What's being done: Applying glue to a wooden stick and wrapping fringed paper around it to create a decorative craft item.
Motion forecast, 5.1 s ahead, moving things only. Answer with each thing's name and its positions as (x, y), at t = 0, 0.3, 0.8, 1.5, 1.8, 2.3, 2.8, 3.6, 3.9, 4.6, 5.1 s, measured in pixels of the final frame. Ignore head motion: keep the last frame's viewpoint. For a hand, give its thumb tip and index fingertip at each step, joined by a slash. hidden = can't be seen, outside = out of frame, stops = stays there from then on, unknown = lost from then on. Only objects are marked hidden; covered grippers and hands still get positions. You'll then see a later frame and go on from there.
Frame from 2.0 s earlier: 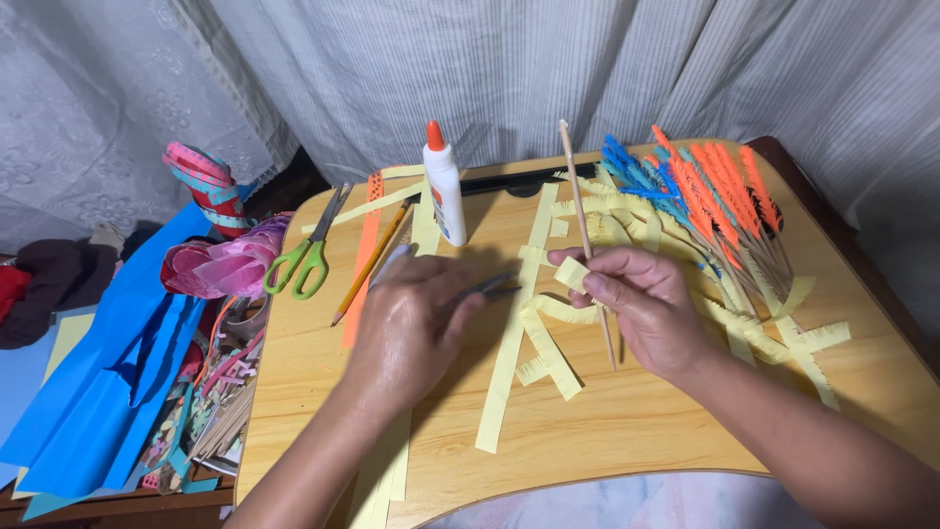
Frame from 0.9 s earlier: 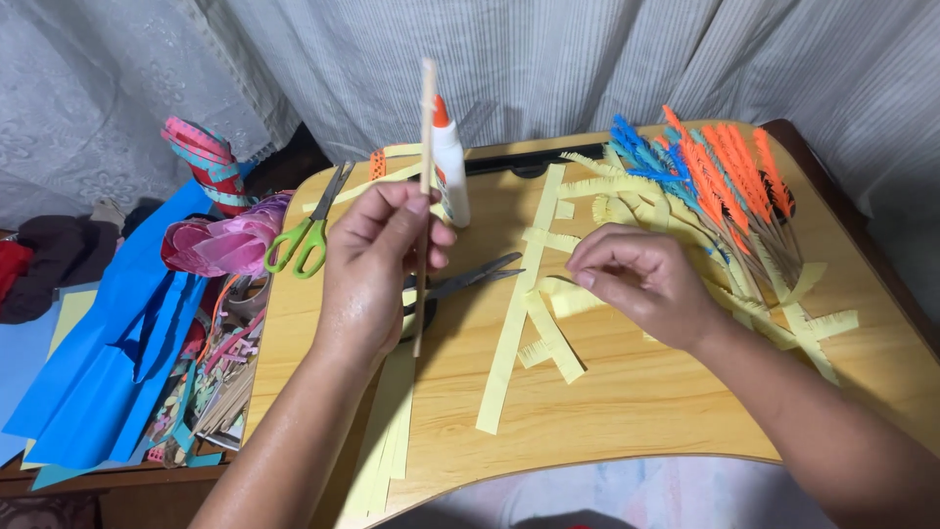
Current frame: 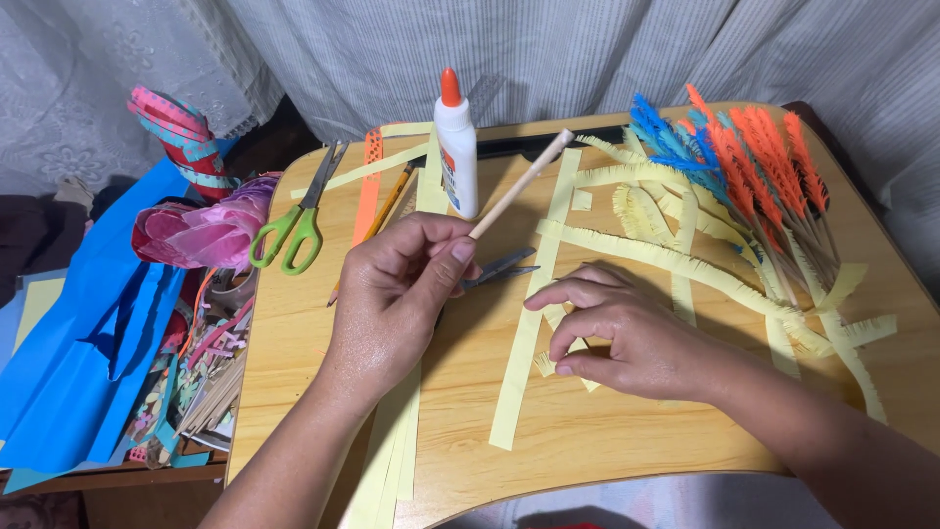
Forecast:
wooden stick: (477, 232) (482, 233) (515, 279) (515, 290) (512, 294) (497, 280) (509, 282) (536, 286) (513, 284) (509, 295) (449, 253)
small fringed yellow paper piece: (548, 361) (556, 303) (560, 291) (562, 300) (561, 299) (644, 280) (630, 233) (660, 217) (668, 226) (570, 291) (509, 240)
left hand: (469, 244)/(478, 241) (472, 245)/(488, 250) (561, 315)/(532, 316) (551, 306)/(537, 327) (553, 310)/(535, 329) (520, 289)/(535, 286) (518, 288)/(530, 302) (522, 299)/(544, 306) (522, 292)/(542, 294) (571, 304)/(549, 315) (507, 252)/(496, 253)
right hand: (557, 367)/(556, 358) (570, 321)/(567, 319) (570, 314)/(585, 248) (566, 317)/(570, 256) (575, 314)/(572, 260) (634, 290)/(617, 252) (644, 253)/(644, 239) (667, 235)/(675, 217) (669, 240)/(673, 231) (610, 296)/(570, 274) (522, 245)/(515, 239)

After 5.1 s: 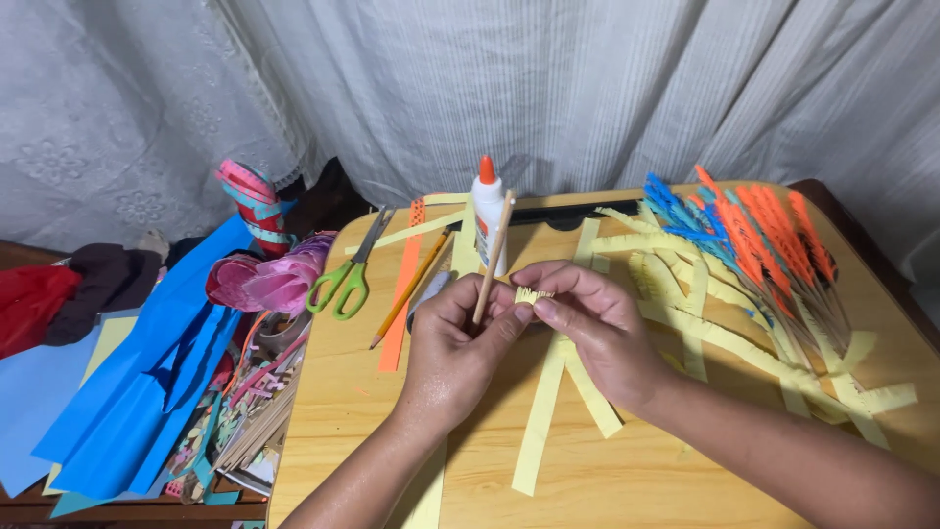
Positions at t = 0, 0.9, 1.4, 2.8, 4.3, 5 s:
wooden stick: (482, 306) (516, 300) (499, 300) (511, 306) (507, 293) (501, 293)
small fringed yellow paper piece: (533, 297) (603, 230) (591, 209) (691, 434) hidden (577, 194)
long fringed yellow paper strip: (702, 331) (702, 331) (702, 331) (702, 331) (730, 324) (755, 283)
left hand: (531, 307)/(521, 307) (514, 307)/(532, 311) (513, 300)/(522, 295) (526, 310)/(534, 297) (514, 306)/(523, 302) (509, 300)/(517, 283)
right hand: (544, 302)/(538, 296) (595, 247)/(600, 238) (589, 223)/(600, 210) (693, 437)/(697, 443) (823, 394)/(816, 382) (561, 209)/(567, 177)

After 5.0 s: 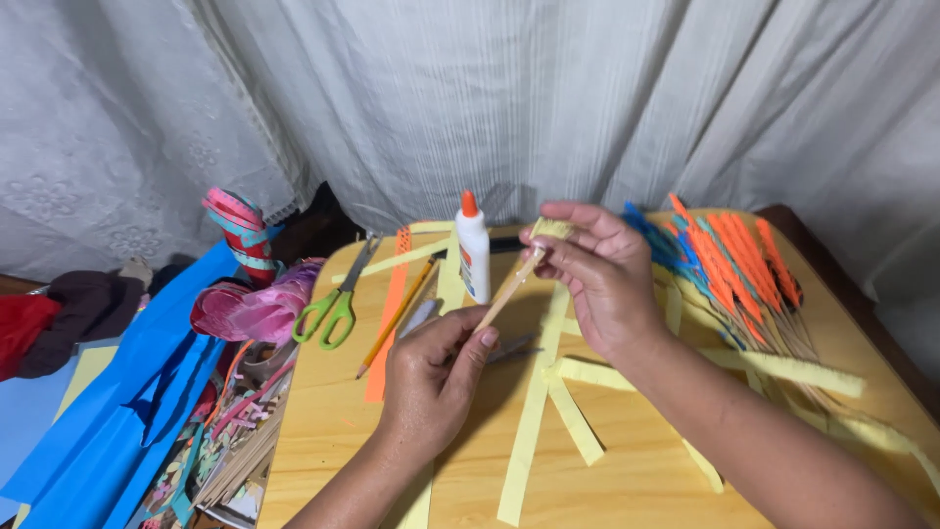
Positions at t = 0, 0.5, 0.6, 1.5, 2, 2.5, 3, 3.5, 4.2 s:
small fringed yellow paper piece: (552, 229) (548, 224) (539, 225) (537, 230) stops
left hand: (489, 333)/(497, 316) (483, 323)/(492, 312) (483, 322)/(491, 309) (477, 319)/(484, 306) (477, 320)/(485, 307) (477, 321)/(488, 305) (476, 321)/(494, 309) (471, 321)/(491, 308) (467, 318)/(486, 318)

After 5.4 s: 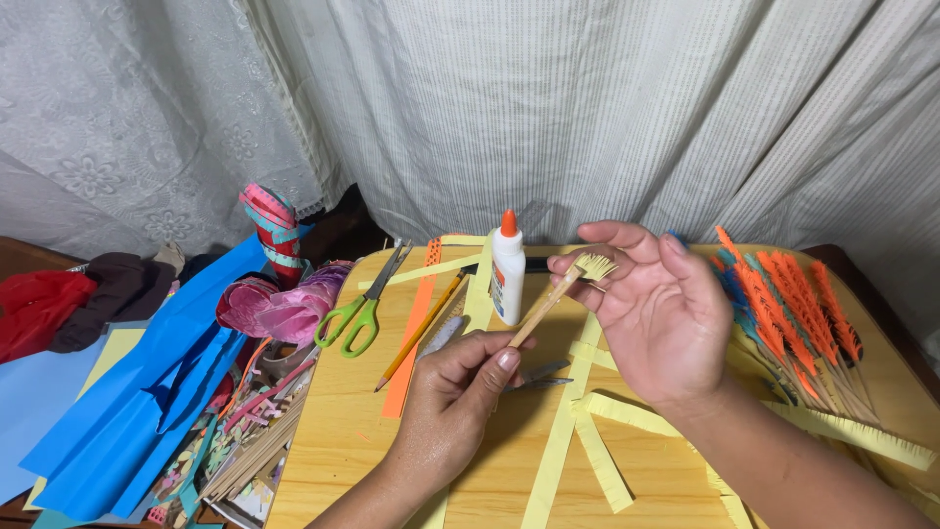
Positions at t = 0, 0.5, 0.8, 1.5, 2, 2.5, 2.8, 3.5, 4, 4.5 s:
wooden stick: (511, 345) (515, 345) (518, 350) (527, 357) (528, 360) (529, 361) (527, 358) stops
small fringed yellow paper piece: (593, 266) (597, 271) (600, 277) (609, 296) (606, 298) (601, 294) (597, 290) (582, 276) (583, 268) (583, 266)
left hand: (512, 355)/(536, 341) (513, 354)/(540, 343) (516, 359)/(540, 354) (525, 365)/(545, 364) (527, 367)/(547, 367) (526, 370)/(546, 365) (527, 367)/(545, 358) (524, 363)/(542, 336) stops
right hand: (671, 241)/(592, 234) (667, 244)/(583, 231) (612, 277)/(573, 225) (612, 288)/(561, 216) (610, 300)/(570, 218) (600, 305)/(578, 218) (593, 308)/(579, 216) (587, 293)/(580, 196) (586, 283)/(582, 196) (584, 284)/(587, 199)

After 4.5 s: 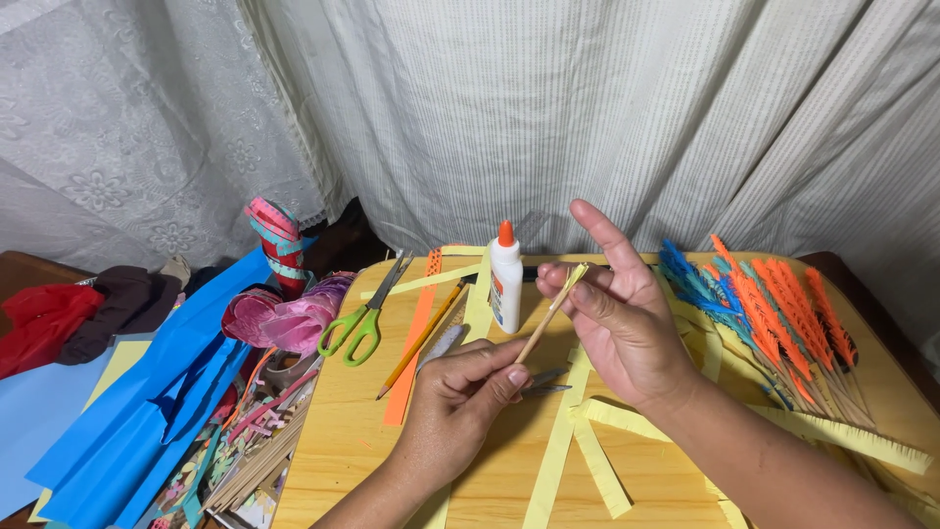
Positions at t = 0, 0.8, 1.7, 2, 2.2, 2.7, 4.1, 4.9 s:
wooden stick: (519, 361) (514, 365) (515, 370) (530, 370) (528, 368) (524, 364) (526, 366) (536, 370)
small fringed yellow paper piece: (577, 273) (572, 271) (570, 270) (569, 265) (563, 266) (548, 259) (547, 259) (566, 275)
left hand: (525, 371)/(538, 340) (529, 378)/(530, 340) (534, 382)/(530, 357) (536, 380)/(539, 363) (533, 380)/(538, 365) (527, 375)/(534, 355) (531, 379)/(538, 355) (539, 386)/(545, 369)
right hand: (578, 290)/(580, 209) (572, 288)/(581, 211) (568, 289)/(547, 279) (570, 283)/(547, 276) (567, 283)/(546, 269) (587, 273)/(553, 244) (575, 272)/(554, 242) (569, 295)/(560, 291)

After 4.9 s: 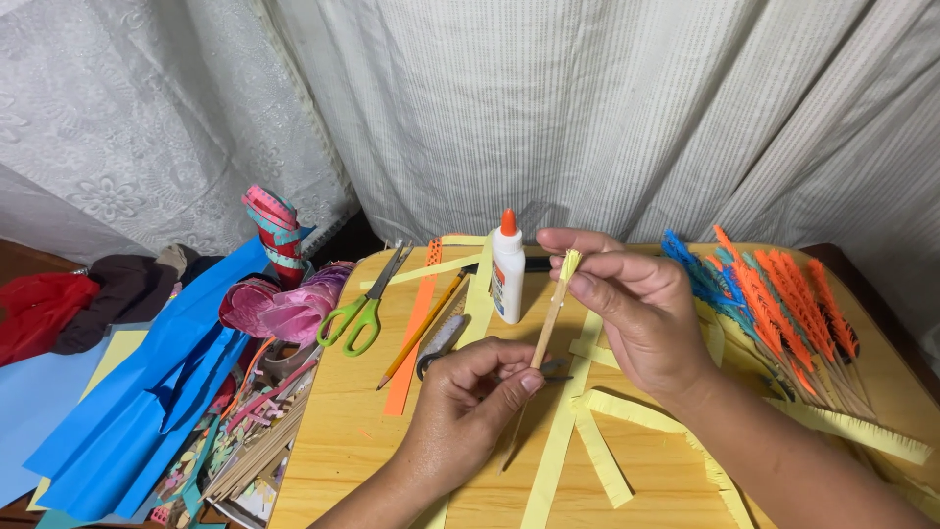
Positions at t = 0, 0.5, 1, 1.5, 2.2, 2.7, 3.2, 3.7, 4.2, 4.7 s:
wooden stick: (538, 360) (536, 363) (534, 361) (522, 352) (512, 340) (512, 336) (507, 334) (495, 317) (495, 318) (499, 324)
small fringed yellow paper piece: (570, 264) (572, 267) (562, 263) (542, 246) (515, 228) (516, 226) (519, 224) (498, 215) (499, 218) (511, 226)
bent fringed yellow paper strip: (620, 408) (620, 408) (620, 408) (620, 408) (620, 408) (620, 408) (622, 397) (611, 299) (594, 313) (574, 263)
left hand: (541, 376)/(547, 359) (540, 375)/(541, 363) (537, 374)/(541, 363) (526, 365)/(533, 347) (509, 353)/(526, 329) (510, 349)/(524, 329) (505, 348)/(520, 327) (493, 341)/(507, 329) (494, 341)/(505, 334) (499, 346)/(511, 339)
right hand: (572, 285)/(563, 280) (577, 283)/(565, 289) (580, 278)/(556, 277) (600, 252)/(575, 231) (584, 255)/(592, 295) (605, 341)/(610, 351) (612, 385)/(615, 377) (632, 318)/(619, 314) (612, 328)/(590, 315) (595, 288)/(570, 242)

